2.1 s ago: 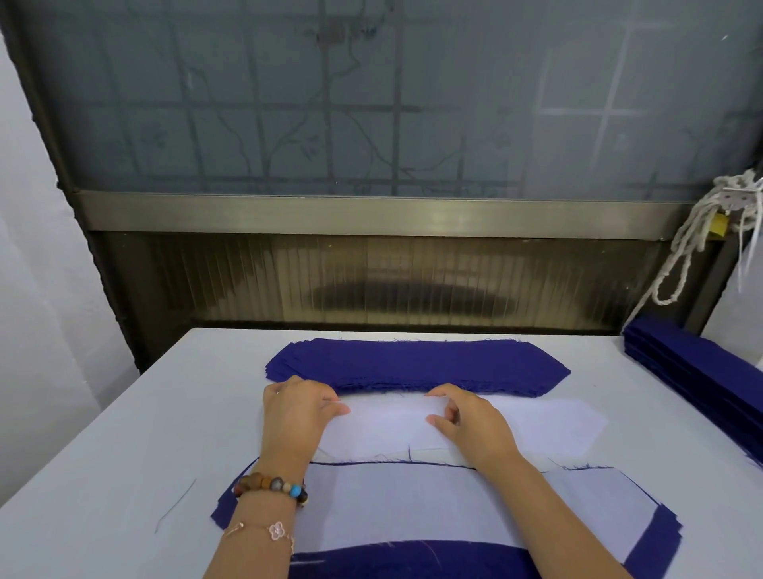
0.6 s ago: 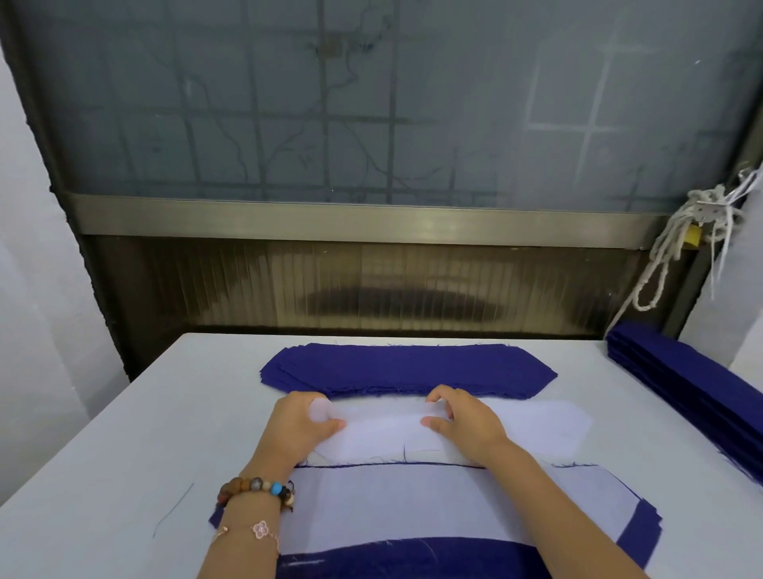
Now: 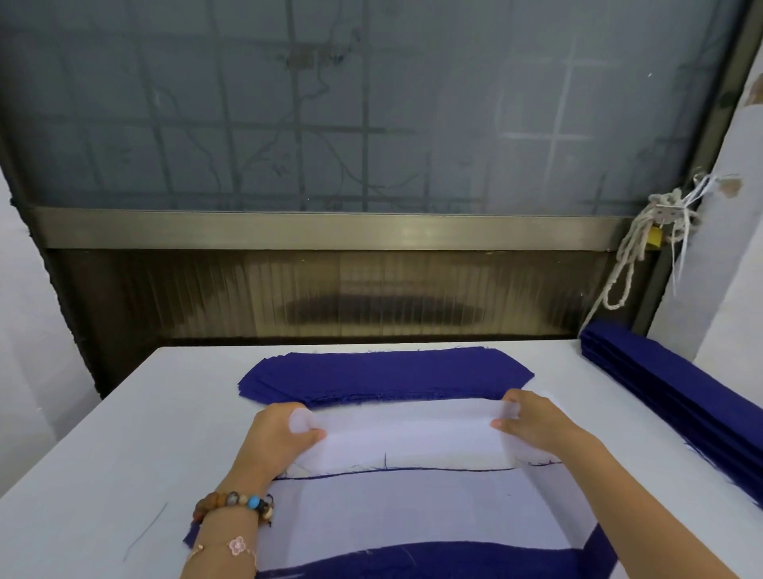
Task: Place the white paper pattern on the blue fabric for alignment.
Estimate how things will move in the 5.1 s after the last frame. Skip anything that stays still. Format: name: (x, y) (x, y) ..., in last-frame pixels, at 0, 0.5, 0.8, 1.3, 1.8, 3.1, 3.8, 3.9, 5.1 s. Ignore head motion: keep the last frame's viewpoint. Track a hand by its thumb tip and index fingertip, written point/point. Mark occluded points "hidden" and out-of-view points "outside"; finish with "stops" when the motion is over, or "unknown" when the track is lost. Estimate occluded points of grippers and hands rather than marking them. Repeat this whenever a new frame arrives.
white paper pattern: (411, 433) (419, 429) (424, 428) (413, 429) (413, 405) (405, 483) (401, 488) stops
left hand: (322, 428)/(312, 423) (321, 429)/(311, 423) (321, 430)/(314, 417) (293, 418)/(285, 433) (289, 390)/(284, 394) (240, 492)/(231, 511) (217, 492)/(230, 483) (217, 495)/(231, 486) (238, 498)/(250, 494)
right hand: (490, 419)/(500, 402) (526, 417)/(545, 415) (545, 412)/(562, 415) (547, 401)/(560, 420) (556, 393)/(562, 393) (586, 473)/(596, 491) (583, 472)/(596, 492) (582, 479)/(594, 493) (582, 483)/(565, 480)

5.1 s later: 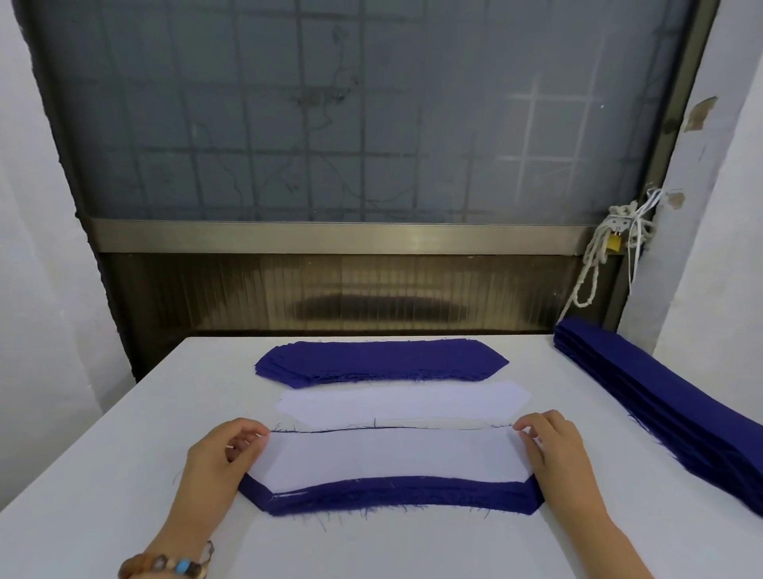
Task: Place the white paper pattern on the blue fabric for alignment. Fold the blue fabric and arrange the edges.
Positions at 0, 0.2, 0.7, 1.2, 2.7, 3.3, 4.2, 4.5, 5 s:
left hand: (257, 444)/(267, 439) (267, 448)/(273, 452) (277, 404)/(278, 422) (298, 373)/(306, 368) (295, 348)/(298, 343) (284, 341)/(286, 337) (289, 341)/(291, 343) (289, 339)/(291, 334) (304, 344)/(288, 349)
right hand: (530, 438)/(517, 436) (516, 441)/(510, 452) (490, 412)/(502, 425) (416, 359)/(407, 348) (397, 353)/(398, 341) (398, 353)/(398, 342) (388, 358)/(392, 335) (375, 348)/(371, 325) (380, 351)/(369, 339)

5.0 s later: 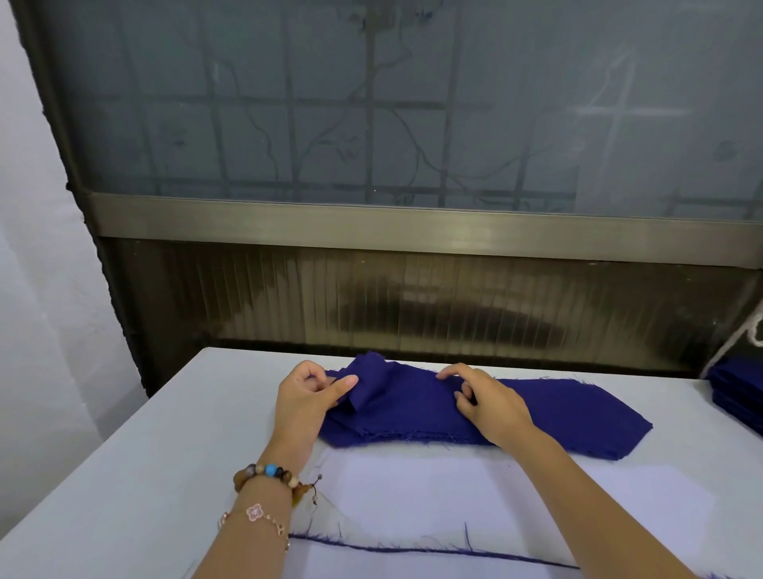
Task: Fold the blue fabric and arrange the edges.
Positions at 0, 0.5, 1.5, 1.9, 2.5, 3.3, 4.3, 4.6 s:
blue fabric piece: (458, 404) (455, 407) (458, 402) (465, 397) (464, 398) (471, 401) (474, 391) (482, 377)
left hand: (354, 378)/(332, 383) (352, 384)/(353, 376) (337, 364)/(338, 364) (348, 382)/(351, 376) (350, 384)/(354, 379) (331, 381)/(328, 353) (315, 364)/(329, 353) (319, 339)/(322, 328)
right hand: (456, 390)/(440, 372) (456, 390)/(444, 370) (457, 391)/(448, 368) (454, 390)/(457, 381) (557, 399)/(576, 389) (613, 401)/(636, 403) (627, 387)/(628, 388) (646, 374)/(649, 375)

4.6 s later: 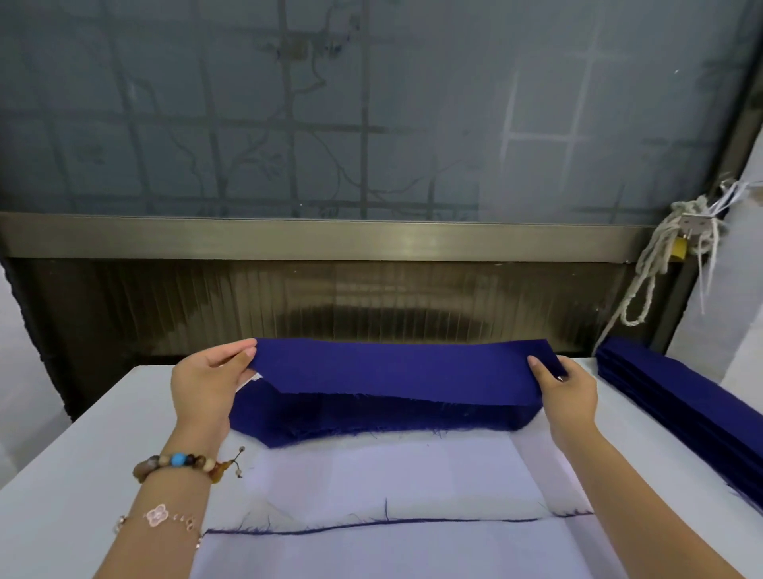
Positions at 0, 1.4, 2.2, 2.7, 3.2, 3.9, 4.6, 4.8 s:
blue fabric piece: (401, 370) (408, 531) (404, 539) (401, 542) (395, 549) stops
left hand: (248, 348)/(250, 337) (203, 549)/(214, 539) (193, 573)/(207, 552) (180, 570)/(193, 564) (171, 556)/(189, 531) outside (264, 533)/outside (259, 477)/(262, 509)
right hand: (535, 355)/(538, 356) (620, 533)/(633, 553) (619, 538)/(626, 539) (623, 535)/(616, 535) (632, 529)/(629, 518) (581, 566)/(586, 565) (539, 507)/(573, 529) (524, 457)/(535, 471)

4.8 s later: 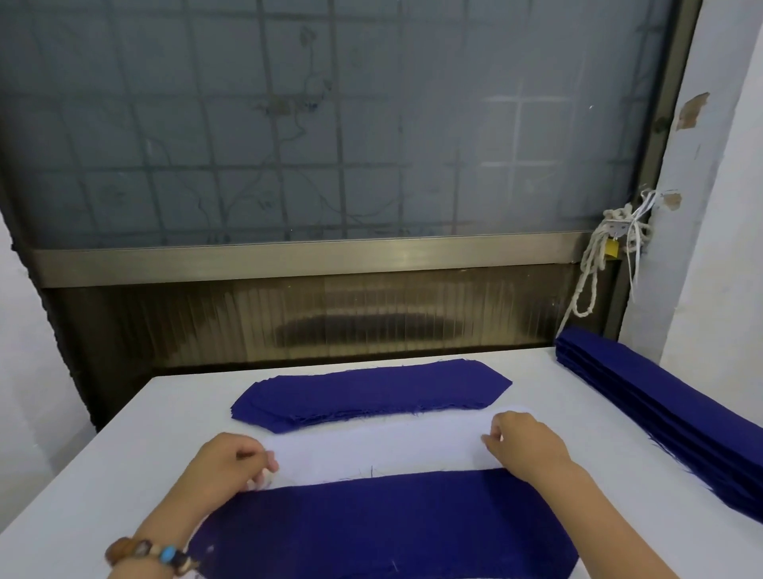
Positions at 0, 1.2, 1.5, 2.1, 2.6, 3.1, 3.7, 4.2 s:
left hand: (267, 453)/(272, 477) (292, 399)/(255, 383) (290, 398)/(268, 380) (263, 386)/(262, 382) (270, 396)/(276, 386) (268, 397)/(280, 388) (274, 384)/(278, 388) (264, 384)/(261, 373)
right hand: (484, 427)/(494, 437) (358, 397)/(364, 388) (358, 398)/(365, 390) (357, 398)/(365, 385) (370, 388)/(373, 373) (450, 373)/(455, 368) (489, 371)/(498, 375) (493, 368)/(498, 379)

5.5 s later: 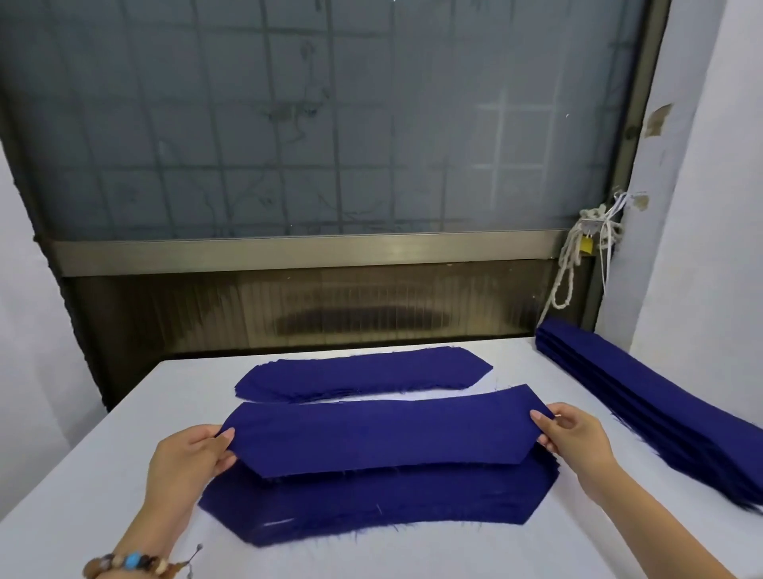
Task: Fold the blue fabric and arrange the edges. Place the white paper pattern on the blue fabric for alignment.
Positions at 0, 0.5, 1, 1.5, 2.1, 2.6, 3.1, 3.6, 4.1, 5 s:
blue fabric piece: (386, 432) (385, 467) (384, 470) (385, 473) (385, 473) (376, 477) stops
white paper pattern: (399, 396) (399, 396) (399, 396) (399, 396) (399, 396) (399, 396) (399, 396) (399, 396) (380, 416) (377, 412)
left hand: (230, 429)/(236, 436) (224, 474)/(231, 479) (227, 468)/(226, 456) (230, 483)/(241, 473) (210, 483)/(229, 473) (219, 444)/(237, 432) (314, 411)/(304, 398) (316, 414)/(305, 406) (298, 419)/(299, 399) (283, 401)/(292, 390)
right hand: (532, 414)/(533, 422) (538, 447)/(540, 455) (535, 441)/(546, 456) (534, 451)/(543, 460) (538, 451)/(537, 442) (523, 424)/(517, 421) (409, 407)/(401, 401) (387, 414)/(388, 394) stops

